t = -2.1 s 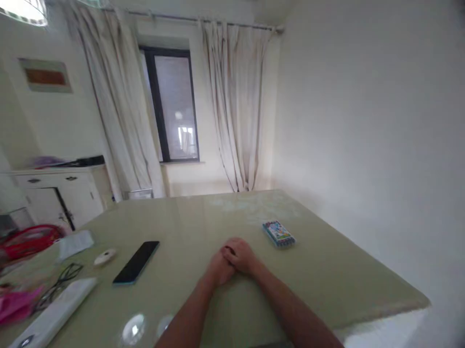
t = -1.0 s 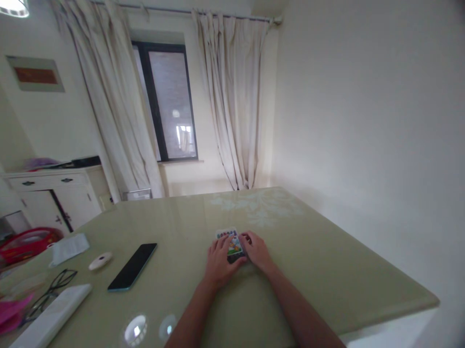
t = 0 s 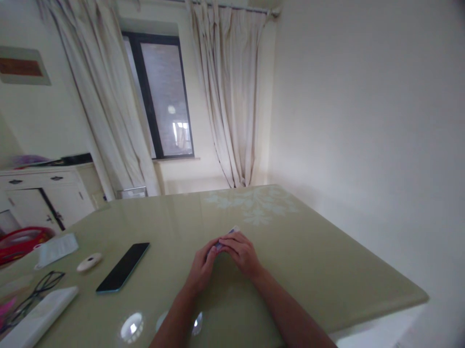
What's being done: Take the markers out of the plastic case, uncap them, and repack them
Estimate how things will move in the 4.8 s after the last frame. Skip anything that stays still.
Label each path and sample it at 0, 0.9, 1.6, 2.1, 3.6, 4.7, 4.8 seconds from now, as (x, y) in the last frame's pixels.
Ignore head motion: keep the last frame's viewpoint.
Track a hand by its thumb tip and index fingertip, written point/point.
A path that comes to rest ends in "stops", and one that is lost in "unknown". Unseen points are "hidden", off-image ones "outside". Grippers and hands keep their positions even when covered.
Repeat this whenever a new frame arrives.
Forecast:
clear plastic marker case: (226, 242) (224, 251) (230, 251) (249, 257) (256, 256) stops
red marker: hidden hidden (244, 252) (264, 255) (272, 254) stops
orange marker: hidden hidden (248, 251) (269, 255) (277, 254) stops
pink-violet marker: hidden hidden (252, 250) (273, 255) (281, 254) stops
dark blue marker: hidden hidden (209, 243) (224, 257) (233, 260) (236, 254) (238, 249)
black marker: hidden hidden (212, 246) (226, 258) (236, 262) (239, 255) (241, 251)
dark purple marker: hidden hidden (215, 248) (232, 261) (241, 265) (243, 258) (244, 255)
green marker: hidden hidden (236, 253) hidden (263, 254) stops
yellow-green marker: hidden hidden (240, 252) (259, 250) (268, 254) stops
left hand: (216, 247)/(223, 240) (208, 239)/(218, 245) (204, 239)/(210, 242) (223, 255)/(225, 254) (240, 279)/(233, 253) (238, 275)/(232, 252) (238, 274)/(232, 253)
right hand: (223, 247)/(217, 243) (237, 230)/(234, 238) (255, 224)/(252, 227) (230, 238)/(229, 243) (231, 233)/(232, 237) (242, 221)/(244, 234) (248, 219)/(248, 232)

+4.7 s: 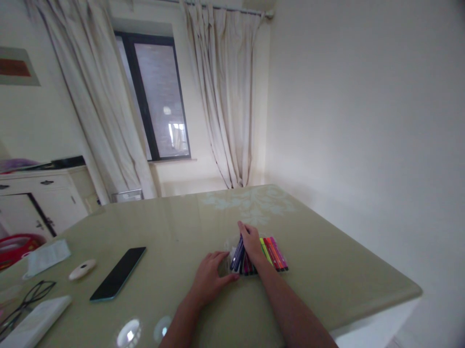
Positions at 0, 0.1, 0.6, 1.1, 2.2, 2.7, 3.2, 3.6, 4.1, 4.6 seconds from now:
dark blue marker: (235, 255) (236, 250) (222, 256) (200, 250) (198, 260) (198, 260) (198, 260) (198, 260) (198, 260) (201, 251)
black marker: (238, 256) (239, 252) (221, 253) (195, 249) (194, 259) stops
dark purple marker: (241, 259) (243, 256) (223, 250) hidden (191, 259) stops
magenta marker: hidden hidden hidden (243, 258) (247, 247) (227, 249) (184, 240) (188, 252) stops
left hand: (237, 276)/(230, 253) (237, 276)/(230, 254) (220, 259)/(223, 246) (197, 255)/(192, 255) (239, 280)/(237, 259) (222, 259)/(228, 243) (185, 250)/(183, 247) (184, 252)/(178, 250) (182, 244)/(180, 246) (200, 251)/(195, 243)
right hand: (240, 221)/(242, 235) (245, 219)/(246, 233) (223, 233)/(227, 243) (245, 225)/(243, 235) (249, 218)/(253, 232) (225, 232)/(229, 245) (239, 224)/(233, 228) (236, 225)/(232, 230) (234, 227)/(230, 232) (260, 214)/(256, 220)

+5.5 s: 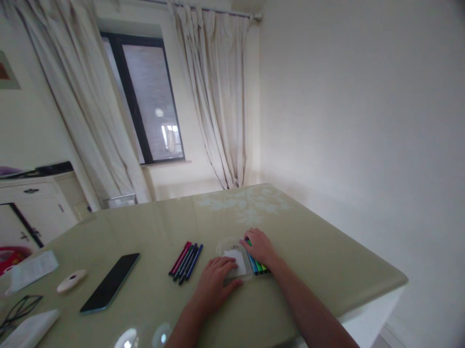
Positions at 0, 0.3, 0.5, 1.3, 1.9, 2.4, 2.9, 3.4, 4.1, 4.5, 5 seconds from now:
red marker: (258, 259) (258, 259) (258, 259) (258, 259) (258, 259) (258, 259) (258, 259) (262, 264) (228, 253) (209, 241) (207, 254)
orange marker: hidden hidden hidden hidden hidden hidden hidden (270, 264) (236, 257) (211, 245) (210, 258)
pink-violet marker: (269, 255) (269, 255) (269, 255) (269, 255) hidden hidden hidden (273, 266) (235, 258) (217, 255) (203, 252)
light blue marker: (252, 263) (252, 263) (252, 263) (239, 254) (191, 240) (174, 254) (164, 268) stops
green marker: (258, 266) (258, 266) (256, 266) (239, 257) (193, 240) (178, 251) (171, 261) stops
yellow-green marker: (263, 267) (263, 267) (260, 267) (242, 264) (194, 241) (178, 253) (174, 262) stops
left hand: (239, 282)/(238, 269) (239, 283)/(239, 269) (239, 283)/(239, 269) (244, 281)/(237, 250) (189, 254)/(190, 245) (177, 255)/(174, 254) (242, 286)/(241, 266) (241, 287)/(241, 266) (232, 268)/(225, 243) (202, 259)/(204, 243) (204, 264)/(198, 255)
right hand: (241, 240)/(245, 241) (241, 237)/(245, 239) (245, 231)/(250, 236) (253, 222)/(252, 237) (251, 224)/(250, 232) (252, 234)/(254, 241) (248, 236)/(252, 241) (249, 229)/(260, 238) (238, 216)/(243, 233) (217, 222)/(213, 232) (228, 239)/(230, 237)

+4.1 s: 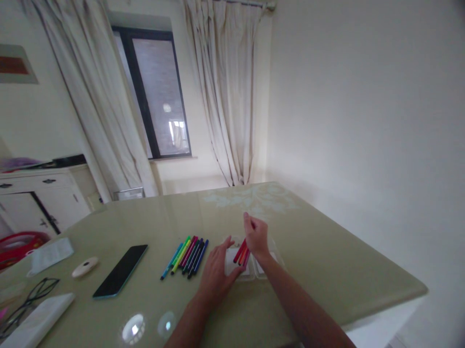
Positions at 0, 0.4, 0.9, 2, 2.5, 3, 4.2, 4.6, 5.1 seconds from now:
clear plastic marker case: (253, 259) (253, 259) (253, 260) (264, 245) (263, 245) (263, 245) (267, 243) (272, 240) (275, 239)
red marker: (240, 251) (216, 238) (214, 250) (210, 255) (209, 257) (209, 258) (206, 241) (205, 239) (208, 235)
orange marker: (243, 254) (218, 241) (216, 254) (206, 254) (206, 257) (205, 260) (203, 242) (202, 240) (199, 237)
pink-violet marker: (246, 257) (227, 253) (209, 248) hidden hidden hidden hidden hidden hidden
light blue marker: (172, 261) (172, 261) (172, 261) (171, 260) hidden hidden (171, 247) (167, 247) (170, 243)
green marker: (179, 254) (179, 254) (179, 254) hidden hidden hidden (179, 238) (178, 236) (176, 240)
yellow-green marker: (182, 256) (182, 256) (182, 256) hidden hidden hidden (185, 237) (184, 233) (180, 239)
left hand: (239, 265)/(232, 240) (209, 255)/(211, 239) (210, 260)/(205, 250) (205, 249)/(185, 248) (198, 245)/(182, 243) (199, 238)/(187, 235) (207, 241)/(198, 231) (205, 241)/(197, 230) (207, 239)/(209, 236)
right hand: (246, 213)/(251, 231) (225, 219)/(220, 229) (235, 236)/(236, 234) (251, 232)/(247, 227) (249, 233)/(246, 228) (249, 233)/(245, 228) (258, 232)/(253, 229) (258, 226)/(254, 220) (248, 229)/(251, 224)

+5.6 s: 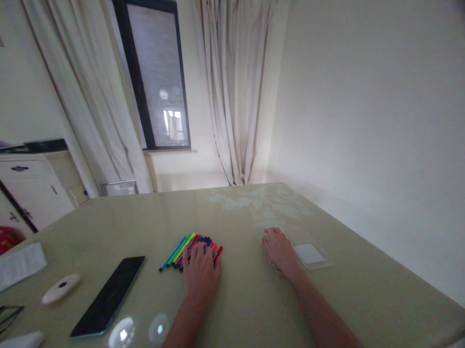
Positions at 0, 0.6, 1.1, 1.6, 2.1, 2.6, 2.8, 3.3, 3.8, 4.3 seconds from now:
red marker: (217, 254) (228, 255) (239, 282) (241, 285) (236, 290) stops
orange marker: (213, 247) (213, 247) (213, 247) (213, 247) (222, 242) (246, 239) (243, 241) (241, 249) stops
pink-violet marker: hidden (214, 248) (214, 248) (214, 248) (214, 248) (214, 248) (214, 248) (214, 248) (222, 246) (244, 243)
orange marker cap: hidden hidden hidden hidden hidden hidden (245, 249) (256, 242) stops
left hand: (215, 256)/(213, 251) (227, 256)/(228, 256) (245, 281)/(243, 286) (246, 286)/(244, 283) (213, 256)/(211, 256) (232, 257)/(232, 261) (230, 258)/(232, 263) (237, 269)/(235, 275) (212, 258)/(209, 262) (233, 264)/(237, 265)
right hand: (266, 238)/(265, 232) (248, 236)/(246, 241) (251, 242)/(247, 243) (259, 239)/(253, 237) (250, 244)/(246, 246) (237, 255)/(232, 252) (245, 247)/(241, 250) (255, 242)/(253, 243) (251, 244)/(247, 241) (241, 256)/(235, 258)

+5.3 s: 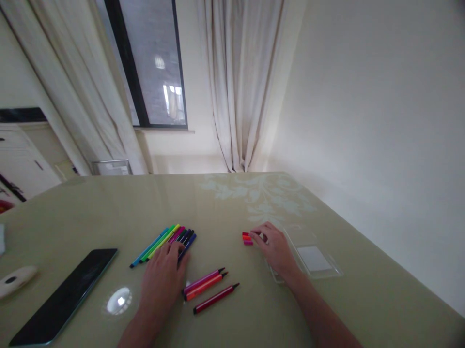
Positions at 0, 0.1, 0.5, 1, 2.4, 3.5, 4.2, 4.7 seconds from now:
dark blue marker: (187, 246) (194, 248) (222, 263) (206, 262) (203, 283) stops
black marker: (187, 238) (187, 238) (187, 238) (187, 238) (197, 245) (200, 274) stops
dark purple marker: (176, 248) (176, 248) (176, 248) (176, 248) (176, 248) (194, 245) (199, 259) (191, 266)
dark blue marker cap: hidden hidden (228, 260) (248, 247) stops
black marker cap: hidden hidden hidden hidden (261, 226) (238, 226) stops
left hand: (186, 251)/(184, 251) (188, 254)/(186, 257) (217, 267)/(221, 266) (209, 261)/(208, 267) (195, 250)/(199, 254) (188, 251)/(188, 253) (197, 252)/(194, 263) (171, 250)/(169, 250)
right hand: (251, 231)/(250, 234) (248, 234)/(246, 238) (226, 262)/(220, 262) (245, 248)/(243, 249) (258, 228)/(251, 226) (235, 243)/(229, 234) (239, 243)/(233, 240) (246, 235)/(239, 231)

